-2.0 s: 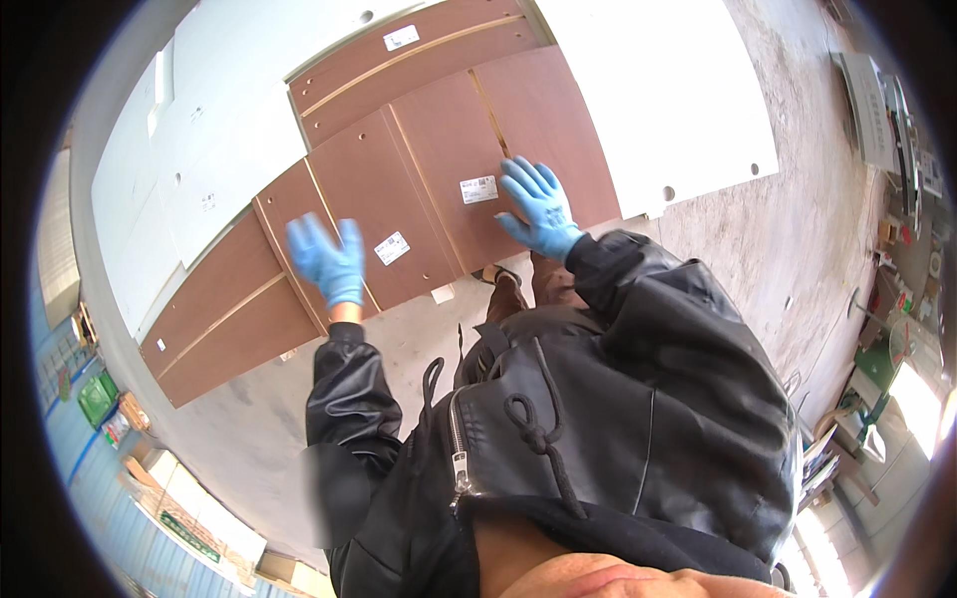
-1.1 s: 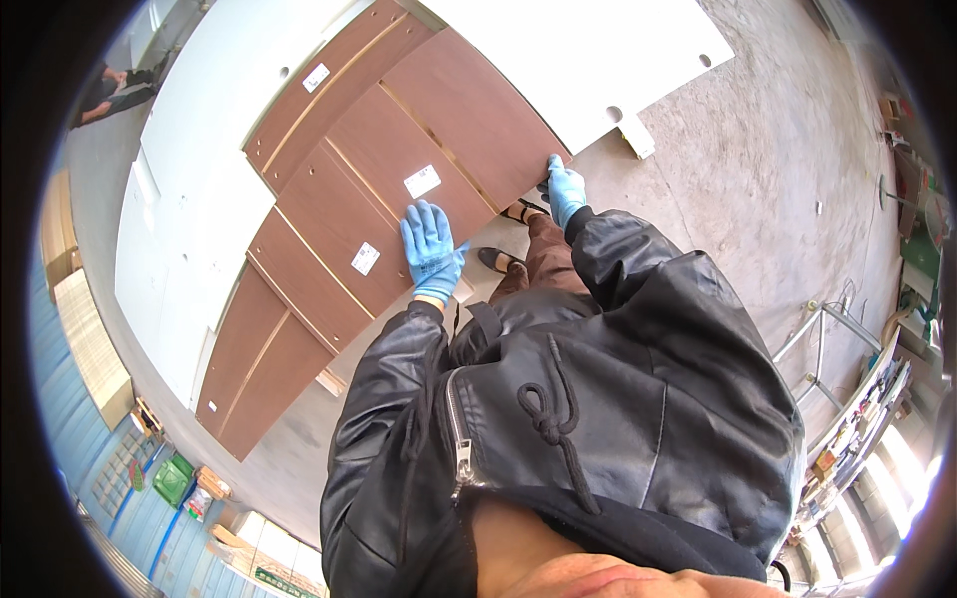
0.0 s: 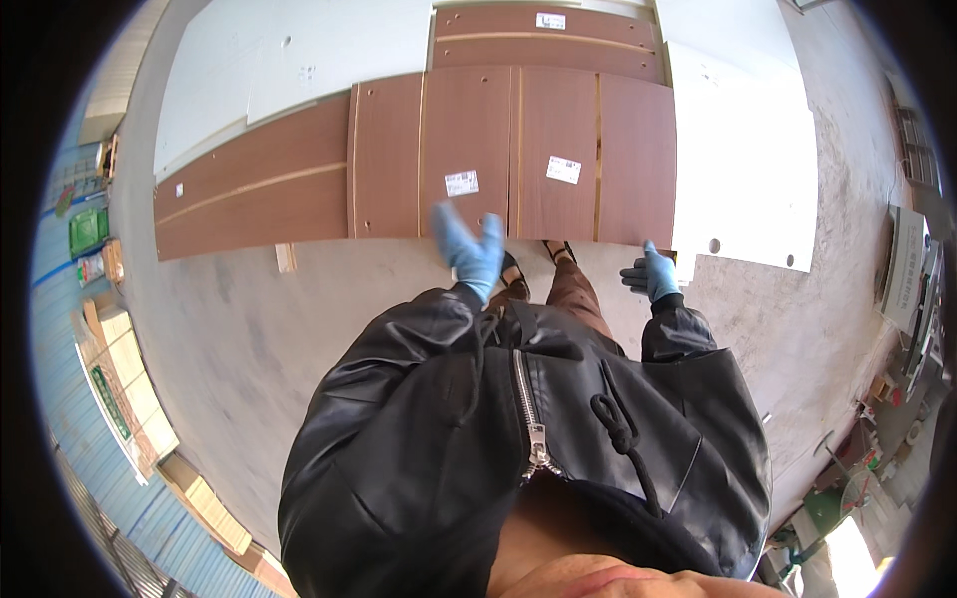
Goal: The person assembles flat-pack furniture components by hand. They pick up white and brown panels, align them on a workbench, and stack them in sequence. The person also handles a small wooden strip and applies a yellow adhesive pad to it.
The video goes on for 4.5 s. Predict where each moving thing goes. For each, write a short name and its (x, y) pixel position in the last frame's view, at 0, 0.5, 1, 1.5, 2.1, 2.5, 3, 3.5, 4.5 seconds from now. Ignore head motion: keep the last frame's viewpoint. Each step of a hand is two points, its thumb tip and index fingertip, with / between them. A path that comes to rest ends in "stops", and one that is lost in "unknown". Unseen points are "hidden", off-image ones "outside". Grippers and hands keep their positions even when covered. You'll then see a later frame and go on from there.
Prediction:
left hand: (494, 226)/(451, 209) (441, 225)/(455, 237) (422, 222)/(432, 229) (416, 216)/(424, 225) (404, 217)/(409, 222) (404, 212)/(411, 221) (226, 178)/(192, 191) (658, 299)/(642, 255) (897, 348)/(915, 326)
right hand: (648, 239)/(636, 258) (502, 244)/(489, 209) (509, 243)/(489, 211) (509, 235)/(491, 209) (510, 239)/(491, 210) (512, 237)/(489, 208) (519, 270)/(516, 237) (651, 348)/(664, 331) (712, 389)/(706, 387)

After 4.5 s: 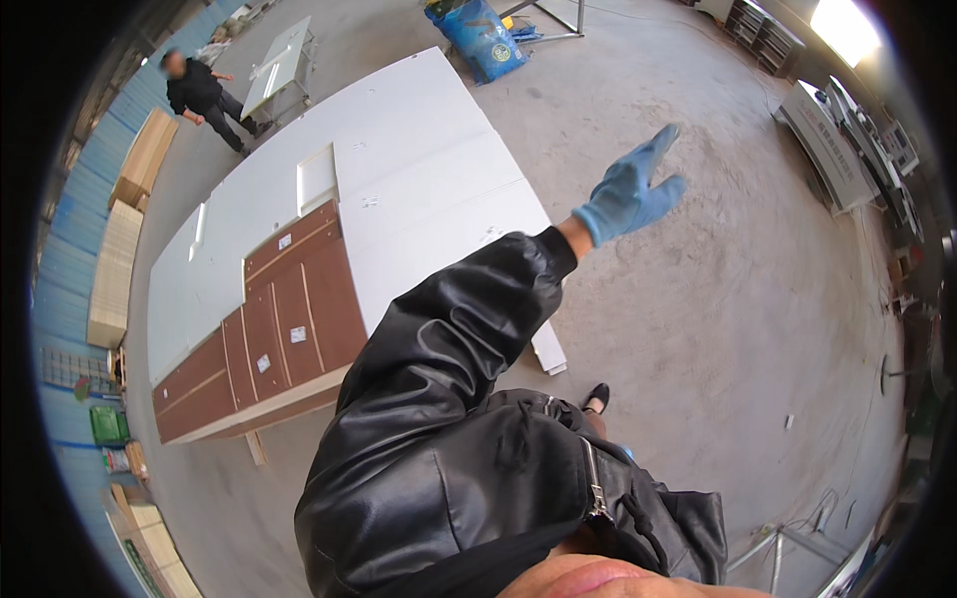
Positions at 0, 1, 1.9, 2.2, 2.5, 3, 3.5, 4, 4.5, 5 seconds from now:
left hand: (674, 187)/(664, 132) (587, 134)/(576, 135) (518, 54)/(513, 62) (491, 27)/(485, 31) (459, 16)/(455, 22) (405, 23)/(406, 29) (363, 23)/(363, 28) (347, 47)/(351, 51) (331, 78)/(333, 79) (300, 71)/(302, 74)
right hand: (607, 443)/(607, 445) (680, 243)/(683, 248) (600, 91)/(604, 97) (571, 70)/(576, 76) (547, 63)/(553, 67) (467, 34)/(472, 35) (417, 33)/(420, 34) (380, 32)/(384, 34) (362, 30)/(367, 32) (346, 36)/(351, 37)

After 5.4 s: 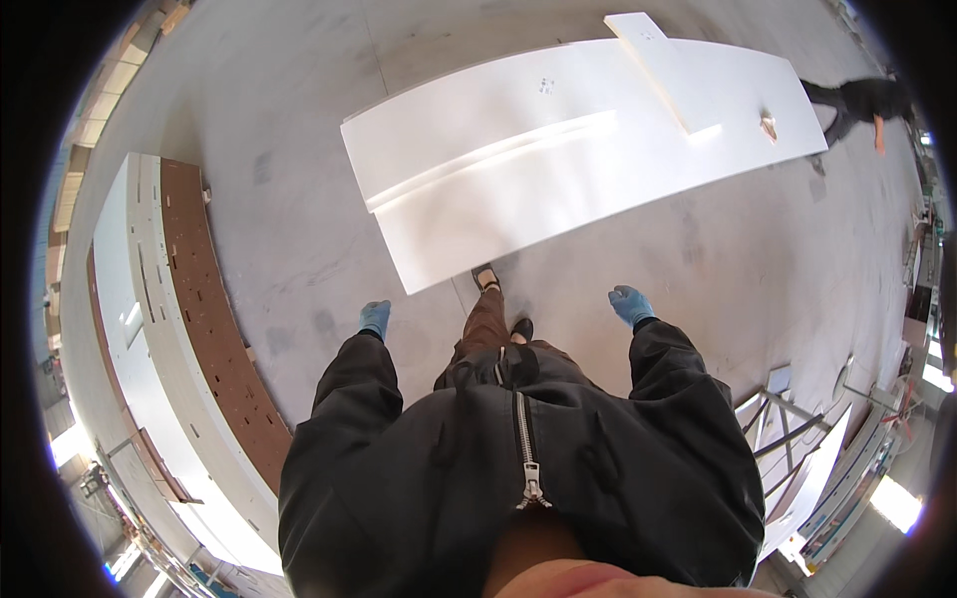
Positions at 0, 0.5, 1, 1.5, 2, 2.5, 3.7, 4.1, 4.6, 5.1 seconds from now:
white rectangular panel with label: (478, 118) (478, 118) (478, 118) (472, 118) (464, 187) (329, 274) (127, 167) (126, 116) (125, 94) (109, 116)
second white rectangular panel: hidden (479, 125) (479, 125) (479, 141) (480, 211) (361, 278) (149, 170) (143, 120) (139, 96) (121, 116)
left hand: (387, 299)/(382, 303) (361, 226)/(361, 233) (354, 194)/(359, 208) (344, 212)/(351, 238) (352, 320)/(370, 344) (287, 398)/(305, 402) (112, 270)/(122, 275) (102, 194)/(109, 202) (104, 171)/(111, 175) (94, 177)/(101, 181)
right hand: (610, 293)/(616, 289) (616, 160)/(626, 157) (597, 101)/(617, 105) (609, 93)/(616, 120) (627, 123)/(633, 134) (536, 125)/(541, 154) (230, 37)/(234, 52) (218, 11)/(223, 22) (191, 2)/(197, 8) (155, 33)/(161, 37)

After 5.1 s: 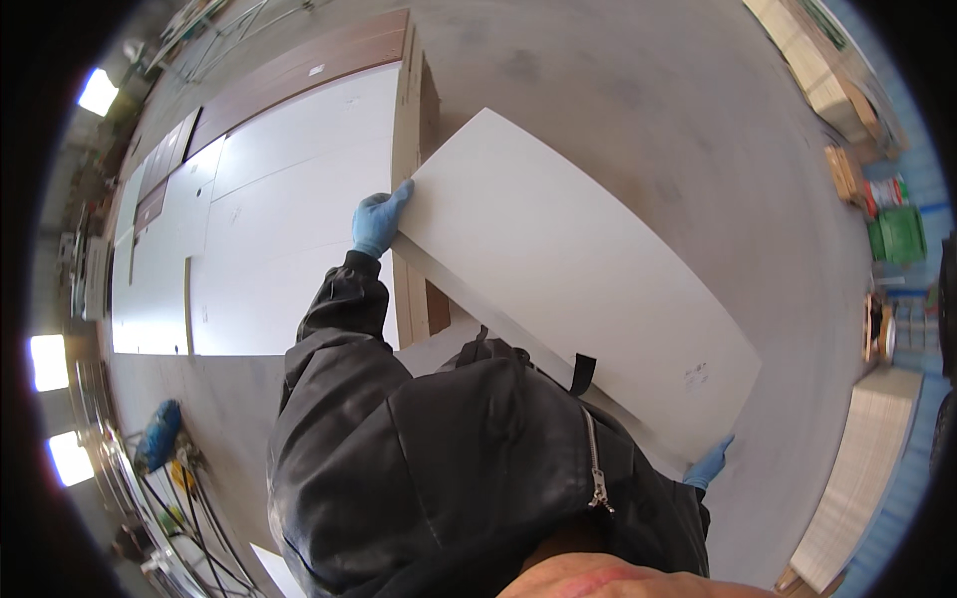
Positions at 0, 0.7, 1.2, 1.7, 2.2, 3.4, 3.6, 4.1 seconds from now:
white rectangular panel with label: (580, 284) (470, 119) (392, 130) (405, 144) (417, 170) (403, 138) (399, 136) (399, 129)
second white rectangular panel: (565, 302) (479, 140) (408, 152) (421, 164) (406, 152) (408, 149) (404, 143) (397, 136)
left hand: (408, 190)/(401, 209) (314, 206)/(326, 226) (278, 248)/(293, 268) (296, 251)/(301, 277) (250, 234)/(243, 248) (288, 227)/(289, 261) (280, 229)/(282, 262) (269, 230)/(279, 266)
right hand: (735, 433)/(714, 429) (654, 90)/(650, 113) (537, 59)/(549, 80) (534, 80)/(545, 102) (537, 84)/(546, 105) (530, 82)/(549, 99) (524, 80)/(544, 97) (524, 64)/(543, 80)

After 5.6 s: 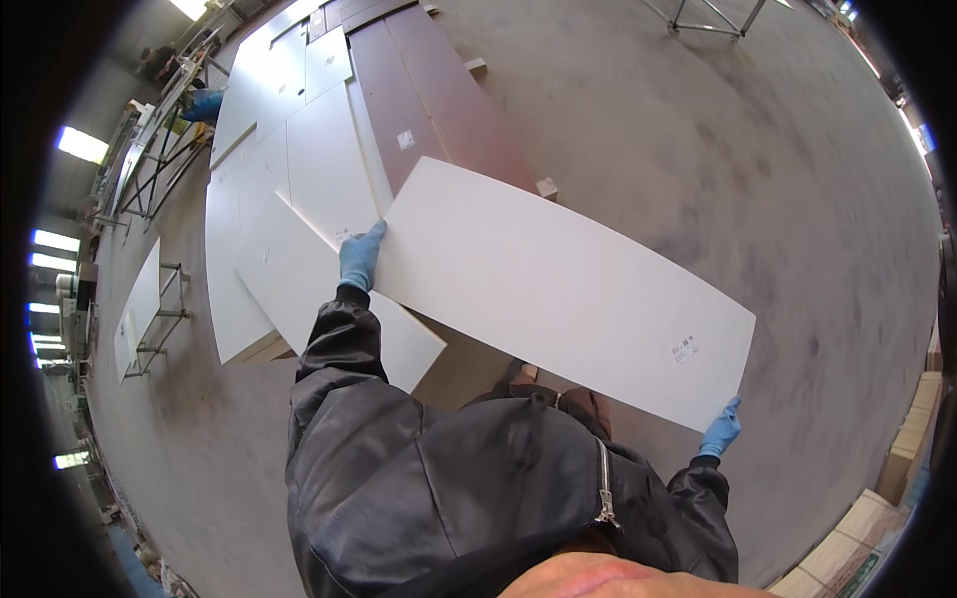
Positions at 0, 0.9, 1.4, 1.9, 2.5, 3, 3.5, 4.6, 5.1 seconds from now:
white rectangular panel with label: (568, 292) (613, 128) (553, 55) (499, 40) (425, 54) (416, 64) (422, 73) (419, 71) (416, 68)
left hand: (380, 223)/(382, 239) (447, 220)/(456, 241) (459, 179)/(467, 189) (502, 163)/(506, 173) (454, 150)/(465, 151) (465, 161)/(479, 165) (472, 161)/(497, 166) (443, 157)/(463, 175) (437, 149)/(453, 167)
right hand: (736, 396)/(716, 409) (727, 95)/(737, 116) outside/(620, 11) outside (418, 4)/(428, 6) (412, 10)/(414, 7) (425, 21)/(438, 26) (421, 20)/(431, 23) (420, 20)/(429, 21)

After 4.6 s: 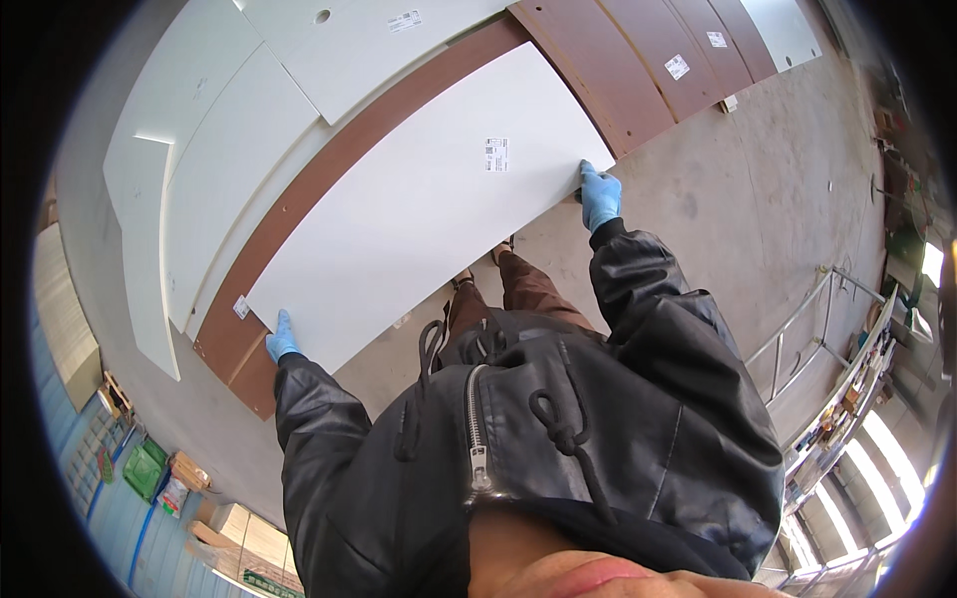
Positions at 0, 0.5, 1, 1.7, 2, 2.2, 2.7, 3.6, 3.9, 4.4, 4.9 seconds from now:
white rectangular panel with label: (428, 202) (429, 196) (411, 213) (407, 206) (411, 208) (411, 211) (411, 202) (411, 207) (403, 206) (403, 205) (412, 189)
left hand: (285, 309)/(281, 331) (284, 305)/(285, 318) (306, 350)/(319, 354) (323, 355)/(329, 342) (322, 353)/(330, 341) (319, 358)/(331, 344) (319, 356)/(332, 343) (322, 352)/(337, 340) (325, 351)/(339, 339) (326, 349)/(337, 336) (386, 299)/(404, 297)
right hand: (584, 161)/(578, 181) (588, 157)/(582, 177) (596, 150)/(593, 164) (602, 147)/(599, 158) (603, 148)/(599, 160) (600, 151)/(599, 161) (595, 151)/(592, 160) (601, 147)/(599, 157) (605, 143)/(599, 152) (603, 141)/(594, 151) (613, 208)/(602, 223)

